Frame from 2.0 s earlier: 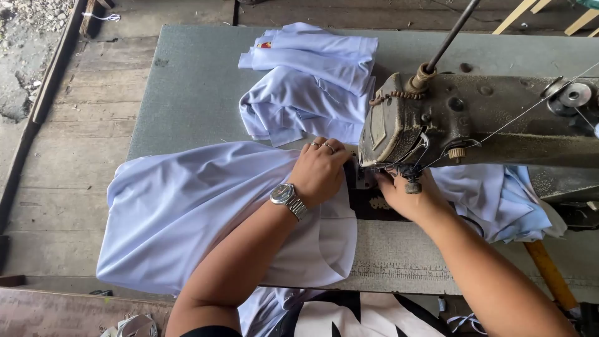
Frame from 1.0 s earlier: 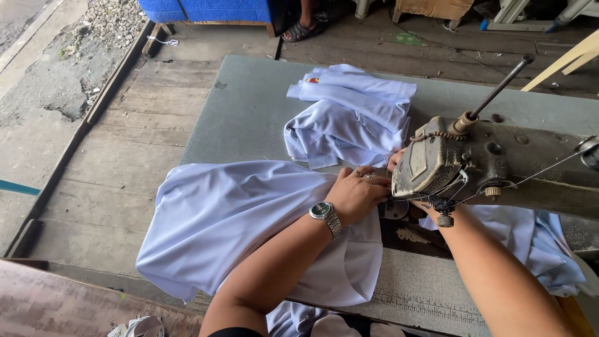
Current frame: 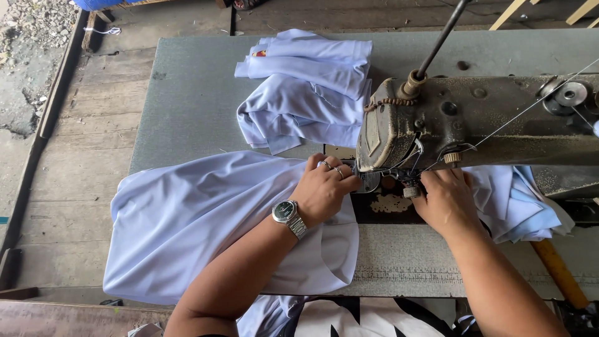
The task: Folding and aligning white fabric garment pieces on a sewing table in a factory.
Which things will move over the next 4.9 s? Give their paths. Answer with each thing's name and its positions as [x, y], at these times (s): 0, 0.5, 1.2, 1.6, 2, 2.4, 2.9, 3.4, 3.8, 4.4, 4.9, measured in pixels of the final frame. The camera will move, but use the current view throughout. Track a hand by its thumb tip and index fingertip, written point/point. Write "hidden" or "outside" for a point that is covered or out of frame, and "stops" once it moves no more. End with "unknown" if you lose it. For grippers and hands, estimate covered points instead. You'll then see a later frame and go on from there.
large white shirt body: [225, 223] [225, 223] [235, 206] [232, 205] [240, 214] stops
white sleeve piece with colored print: [496, 198] [496, 198] [496, 198] [496, 198] [476, 182] [483, 209] [390, 279] [376, 257] [384, 250] [383, 257] [396, 264]
white, blue and pink fabric piece: [533, 208] [533, 208] [533, 208] [533, 208] [533, 208] [533, 208] [533, 208] [533, 208] [533, 208] [533, 208] [505, 200]
black scissors: hidden hidden [455, 217] [455, 217] [455, 217] [455, 217] [455, 217] [455, 222] [456, 226] [456, 233] [452, 229]
left hand: [352, 180]/[355, 185] [310, 132]/[310, 120] [361, 164]/[359, 156] [356, 162]/[357, 151] [333, 235]/[340, 217] [339, 254]/[346, 229] [371, 274]/[388, 236] [361, 247]/[353, 226] [409, 238]/[405, 202] [393, 223]/[404, 215] [410, 226]/[430, 221]
right hand: [420, 194]/[426, 191] [419, 190]/[426, 185] [359, 248]/[364, 224] [373, 246]/[373, 221] [446, 192]/[450, 175] [522, 213]/[524, 208] [379, 277]/[372, 263] [426, 220]/[423, 203] [447, 217]/[426, 184] [456, 253]/[453, 227] [467, 204]/[475, 176]

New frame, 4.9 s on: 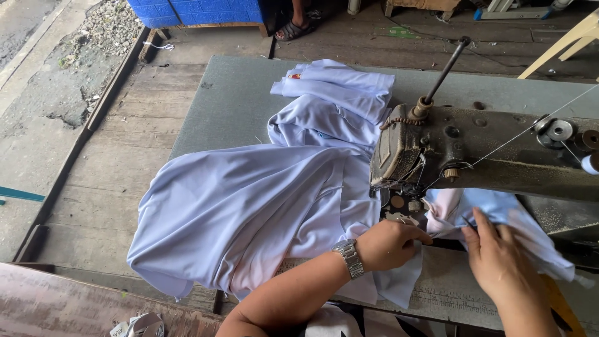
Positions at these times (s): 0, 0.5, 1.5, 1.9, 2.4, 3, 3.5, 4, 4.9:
white sleeve piece with colored print: [391, 271] [390, 274] [392, 277] [392, 277] [388, 280] [386, 279] [398, 295] [380, 304] [398, 272]
white, blue and pink fabric piece: [501, 225] [491, 227] [491, 227] [491, 227] [514, 217] [490, 226] stops
black scissors: [453, 253] [450, 249] [436, 244] [436, 240] [453, 241] [484, 243] [475, 237] stops
left hand: [411, 245]/[431, 242] [418, 240]/[430, 233] [418, 253]/[434, 235] [417, 253]/[434, 230] [423, 254]/[432, 252] [426, 273]/[435, 265] [356, 290]/[358, 274] [312, 295]/[320, 287] [319, 261]/[328, 249]
right hand: [467, 229]/[479, 206] [448, 264]/[456, 259] [431, 256]/[442, 247] [439, 248]/[444, 250] [471, 220]/[476, 191] [455, 246]/[437, 223] [467, 288]/[458, 272] [463, 315]/[465, 306] [499, 278]/[481, 258]

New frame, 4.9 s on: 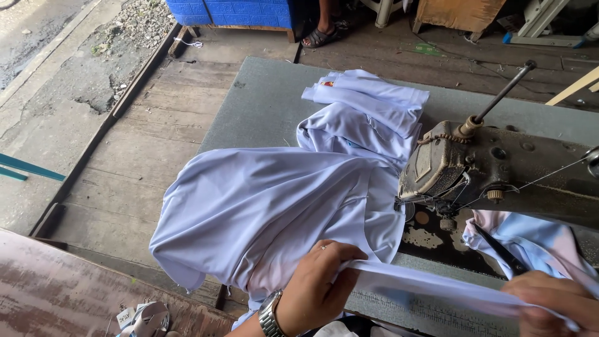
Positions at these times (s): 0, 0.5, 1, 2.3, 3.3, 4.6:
white sleeve piece with colored print: [435, 292] [456, 302] [432, 288] [329, 252] [316, 248] [317, 220]
left hand: [354, 271]/[364, 260] [345, 260]/[362, 248] [305, 251]/[303, 238] [370, 234]/[367, 200] [392, 268]/[399, 258] [332, 167]/[335, 154]
right hand: [536, 311]/[518, 288] [549, 331]/[545, 303] [569, 301]/[554, 303] [471, 275]/[463, 265] [450, 261]/[449, 249] [357, 272]/[347, 245]

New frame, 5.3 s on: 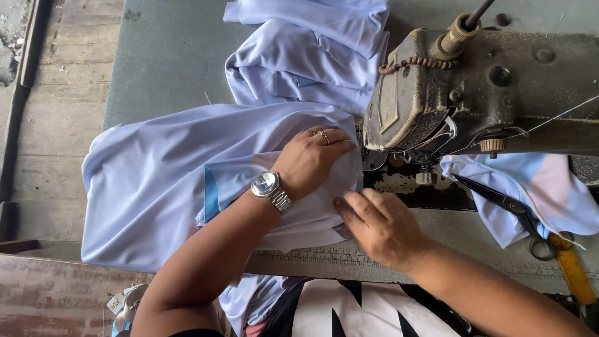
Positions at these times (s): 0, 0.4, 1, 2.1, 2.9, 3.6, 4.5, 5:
large white shirt body: [201, 178] [206, 176] [211, 174] [212, 174] [213, 187] [216, 185] [210, 215] [235, 212]
white sleeve piece with colored print: [281, 201] [284, 199] [289, 187] [298, 172] [343, 173] [363, 201] [344, 227] [349, 241]
left hand: [337, 143]/[353, 146] [349, 144]/[360, 150] [365, 173]/[367, 134] [322, 178]/[328, 153] [333, 180]/[330, 162] [324, 161]/[344, 145] [320, 265]/[324, 248] [330, 280]/[340, 271]
right hand: [345, 219]/[340, 207] [346, 219]/[342, 207] [359, 206]/[356, 193] [359, 195]/[355, 192] [364, 218]/[371, 222] [381, 240]/[380, 251] [354, 218]/[335, 214] [363, 243]/[346, 242]

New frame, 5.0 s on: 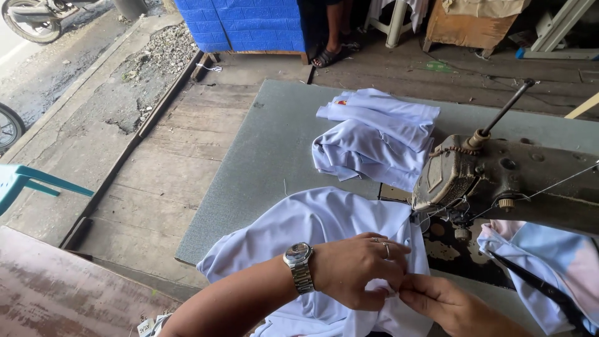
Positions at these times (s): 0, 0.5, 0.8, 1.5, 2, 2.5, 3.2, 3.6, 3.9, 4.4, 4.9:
large white shirt body: [309, 239] [321, 237] [316, 243] [318, 240] [311, 240] [291, 222] [300, 223] [301, 222] [307, 217] [315, 220] [312, 221]
white sleeve piece with colored print: [398, 281] [397, 272] [392, 272] [393, 272] [381, 261] [320, 232] [323, 243] [325, 242] [331, 244] [367, 260] [364, 257]
left hand: [384, 299]/[392, 293] [387, 282]/[386, 280] [384, 275]/[377, 271] [384, 275]/[380, 271] [362, 257]/[360, 256] [348, 208]/[350, 207] [335, 203]/[335, 203] [336, 198]/[336, 198] [344, 204]/[343, 203] [411, 269]/[407, 265] [400, 266]/[399, 260]
right hand: [407, 292]/[391, 292] [406, 296]/[408, 286] [401, 291]/[404, 278] [400, 286]/[401, 278] [410, 295]/[418, 278] [329, 275]/[320, 257] [365, 230]/[368, 221] [371, 242]/[375, 230] [381, 253]/[380, 240] [408, 297]/[405, 287] [406, 298]/[399, 285]

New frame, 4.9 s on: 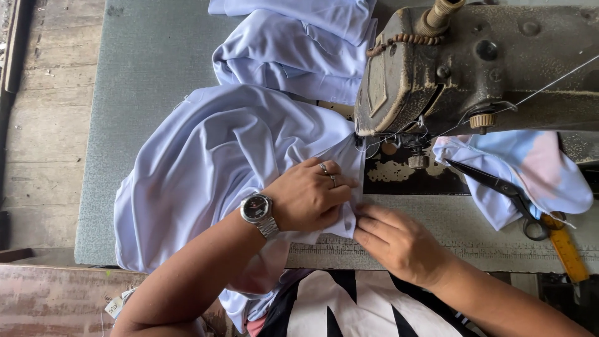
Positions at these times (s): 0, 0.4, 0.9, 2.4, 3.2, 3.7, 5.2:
white sleeve piece with colored print: [304, 206] [303, 206] [304, 197] [297, 205] [301, 190] [300, 184] [300, 163]
left hand: [345, 208]/[344, 201] [351, 219]/[350, 208] [347, 203]/[348, 197] [329, 212]/[325, 211] [347, 193]/[353, 190] [340, 182]/[339, 179] [355, 172]/[355, 163]
right hand: [357, 237]/[348, 227] [354, 242]/[350, 236] [360, 224]/[355, 220] [350, 193]/[343, 192] [366, 206]/[360, 203] [356, 174]/[352, 169] [365, 168]/[364, 162]

